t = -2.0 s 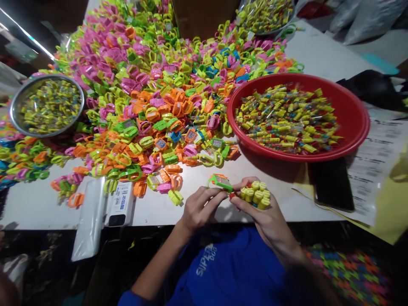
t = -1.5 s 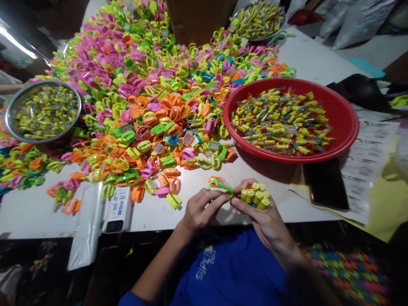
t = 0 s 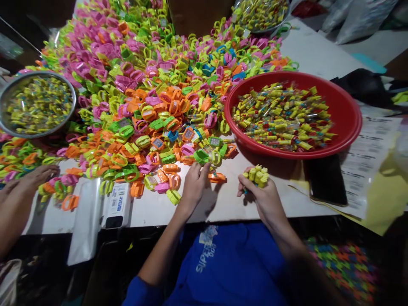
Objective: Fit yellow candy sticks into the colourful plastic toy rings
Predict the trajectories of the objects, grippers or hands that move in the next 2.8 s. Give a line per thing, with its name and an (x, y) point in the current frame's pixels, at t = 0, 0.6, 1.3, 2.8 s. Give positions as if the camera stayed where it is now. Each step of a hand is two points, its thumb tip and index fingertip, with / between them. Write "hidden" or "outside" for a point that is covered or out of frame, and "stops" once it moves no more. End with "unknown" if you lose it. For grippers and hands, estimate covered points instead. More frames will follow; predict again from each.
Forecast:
bunch of yellow candy sticks: (257, 176) (260, 183) (259, 184) (230, 190)
green plastic toy ring: (201, 157) (209, 168) stops
orange plastic toy ring: (217, 178) (226, 174) (222, 174) (226, 159)
left hand: (211, 164)/(214, 169) (230, 178)/(227, 176) (207, 162)/(212, 179) (196, 186)/(197, 183)
right hand: (238, 174)/(244, 174) (240, 182)/(240, 181) (237, 186)/(237, 181) (217, 190)/(217, 191)

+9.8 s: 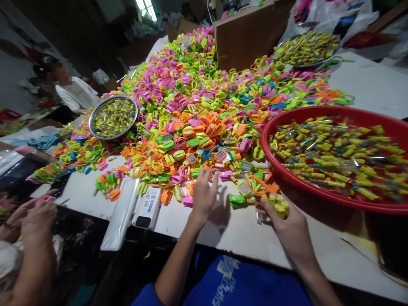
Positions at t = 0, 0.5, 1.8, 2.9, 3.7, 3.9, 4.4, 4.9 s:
bunch of yellow candy sticks: (282, 216) (277, 213) (300, 217) (286, 208) (286, 216) (286, 213) (273, 213) (273, 206)
orange plastic toy ring: hidden hidden (250, 194) (250, 195) (244, 181) (244, 181) hidden hidden
orange plastic toy ring: hidden hidden hidden hidden hidden (210, 163) (218, 167) (230, 178)
left hand: (218, 172)/(219, 172) (211, 175)/(213, 164) (245, 210)/(255, 205) (249, 210)/(256, 205) (210, 171)/(211, 172) (217, 167)/(216, 168) (226, 173)/(224, 174) (236, 186)/(236, 185)

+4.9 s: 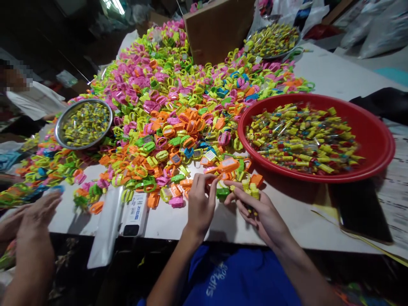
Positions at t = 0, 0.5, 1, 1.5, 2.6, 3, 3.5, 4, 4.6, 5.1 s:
bunch of yellow candy sticks: (251, 194) (248, 192) (256, 188) (239, 192) (267, 198) (264, 198) (263, 184) (242, 204) (256, 204) (257, 203)
orange plastic toy ring: (211, 173) (214, 177) (207, 174) hidden (224, 191) (229, 192) (237, 159) hidden hidden hidden
pink plastic toy ring: (177, 202) (177, 202) (177, 202) (177, 202) (177, 202) (177, 202) (178, 199) (201, 189) (219, 188) (226, 192)
left hand: (217, 180)/(217, 179) (218, 187)/(221, 186) (209, 183)/(212, 180) (208, 186)/(219, 175) (223, 201)/(225, 185) (227, 204)/(233, 186) (185, 196)/(183, 193) (202, 194)/(204, 193) (224, 203)/(229, 196) (223, 207)/(233, 198)
right hand: (233, 187)/(223, 184) (233, 187)/(232, 192) (239, 183)/(232, 173) (224, 189)/(221, 176) (243, 194)/(233, 186) (240, 195)/(237, 192) (244, 175)/(244, 168) (228, 195)/(223, 203) (237, 198)/(231, 197) (238, 200)/(240, 215)

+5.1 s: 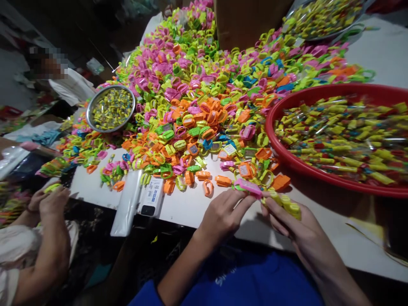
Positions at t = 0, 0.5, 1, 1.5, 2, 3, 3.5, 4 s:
bunch of yellow candy sticks: (285, 204) (277, 202) (266, 192) (290, 194) (262, 202) (277, 204) (300, 217) (293, 213)
pink plastic toy ring: (249, 188) (245, 189) (246, 181) (272, 162) stops
left hand: (244, 203)/(255, 196) (241, 204)/(252, 196) (198, 177)/(201, 168) (181, 175)/(184, 174) (227, 172)/(236, 163) (241, 195)/(241, 188) (256, 199)/(255, 201) (242, 195)/(243, 199)
right hand: (263, 198)/(262, 214) (258, 195)/(261, 215) (252, 185)/(250, 197) (272, 183)/(269, 180) (248, 194)/(243, 199) (256, 196)/(240, 185) (282, 198)/(261, 178) (272, 200)/(250, 189)

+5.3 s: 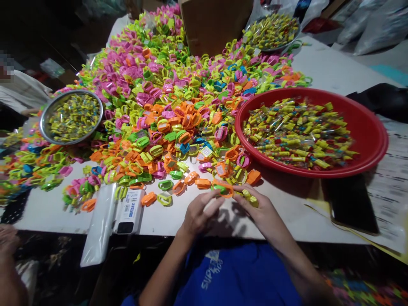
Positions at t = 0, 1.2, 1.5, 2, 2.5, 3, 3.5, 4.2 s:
bunch of yellow candy sticks: (249, 197) (263, 205) (263, 204) (259, 203) (266, 207) (265, 223) (277, 216) (273, 212)
left hand: (218, 206)/(226, 199) (221, 198)/(227, 193) (221, 201)/(229, 196) (223, 199)/(229, 196) (231, 197)/(239, 189) (230, 202)/(236, 198) (226, 199)/(233, 194) (227, 204)/(236, 198)
right hand: (232, 192)/(227, 188) (238, 193)/(226, 190) (240, 194)/(229, 191) (237, 191)/(230, 195) (244, 190)/(234, 190) (245, 201)/(240, 200) (245, 196)/(237, 187) (243, 199)/(231, 195)

